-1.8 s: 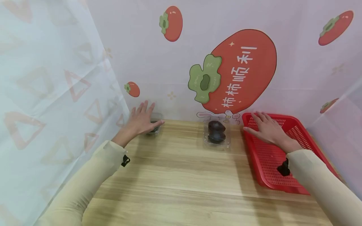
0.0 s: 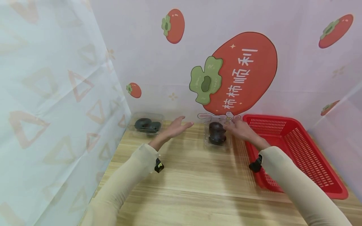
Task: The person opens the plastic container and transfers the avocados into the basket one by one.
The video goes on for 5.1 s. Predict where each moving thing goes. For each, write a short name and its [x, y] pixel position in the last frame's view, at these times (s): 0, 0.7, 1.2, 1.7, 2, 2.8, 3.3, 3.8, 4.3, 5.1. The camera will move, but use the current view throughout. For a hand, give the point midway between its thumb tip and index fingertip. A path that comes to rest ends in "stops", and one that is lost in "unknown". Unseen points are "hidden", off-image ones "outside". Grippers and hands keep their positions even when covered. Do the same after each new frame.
clear plastic clamshell container: [217, 136] [217, 136] [217, 136] [217, 136] [216, 135] [212, 136] [207, 137] [202, 139] [198, 141] [198, 142]
dark avocado: [217, 139] [217, 139] [217, 139] [217, 138] [217, 138] [212, 140] [208, 141] [203, 143] [199, 145] [198, 146]
left hand: [189, 119] [199, 124] [204, 126] [206, 128] [209, 130] [204, 133] [199, 137] [193, 139] [188, 138] [186, 129]
right hand: [225, 121] [225, 125] [224, 124] [223, 123] [223, 125] [219, 128] [214, 128] [210, 131] stops

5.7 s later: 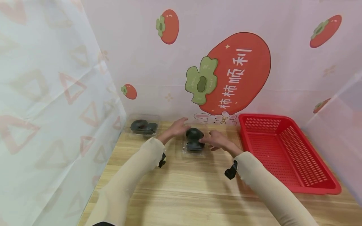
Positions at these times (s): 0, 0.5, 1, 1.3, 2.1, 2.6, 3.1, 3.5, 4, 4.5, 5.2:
left hand: [189, 122] [192, 125] [187, 127] [183, 131] [180, 126] [183, 130] [180, 134] [178, 136] [176, 134] [177, 129] [195, 132]
right hand: [205, 138] [205, 140] [205, 138] [206, 136] [211, 138] [209, 142] [208, 140] [207, 138] [207, 137] [208, 136] [213, 140]

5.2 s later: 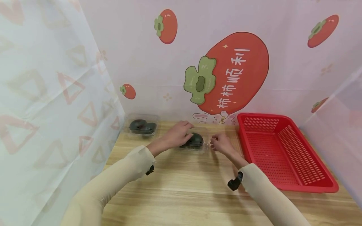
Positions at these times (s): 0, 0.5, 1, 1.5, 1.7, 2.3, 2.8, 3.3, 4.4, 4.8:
left hand: [194, 132] [203, 144] [207, 149] [208, 151] [208, 151] [208, 151] [208, 150] [208, 151] [208, 148] [194, 137]
right hand: [212, 140] [212, 148] [210, 153] [209, 154] [208, 153] [208, 153] [206, 152] [206, 153] [208, 152] [215, 148]

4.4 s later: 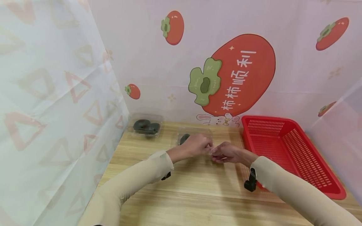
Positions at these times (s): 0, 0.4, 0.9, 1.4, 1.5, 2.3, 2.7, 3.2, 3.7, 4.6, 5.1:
left hand: [211, 149] [198, 138] [180, 134] [173, 144] [174, 146] [177, 152] stops
right hand: [212, 154] [219, 150] [210, 139] [195, 143] [193, 144] [180, 148] [179, 149] [178, 150] [179, 150] [180, 147] [183, 147]

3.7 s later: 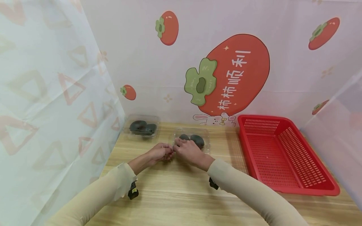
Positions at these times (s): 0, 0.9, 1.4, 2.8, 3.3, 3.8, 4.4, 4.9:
left hand: [173, 153] [173, 152] [173, 154] [172, 158] [172, 157] [173, 145] [179, 143] unknown
right hand: [175, 150] [176, 148] [180, 147] [196, 130] [199, 121] [204, 118] [208, 118] [207, 120]

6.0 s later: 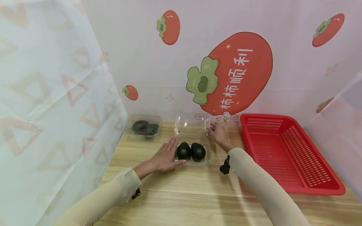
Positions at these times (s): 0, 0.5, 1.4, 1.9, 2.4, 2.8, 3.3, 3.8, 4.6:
right hand: [209, 126] [208, 130] [208, 135] [208, 128] [200, 129] [195, 137] [195, 147] [195, 151] [194, 154]

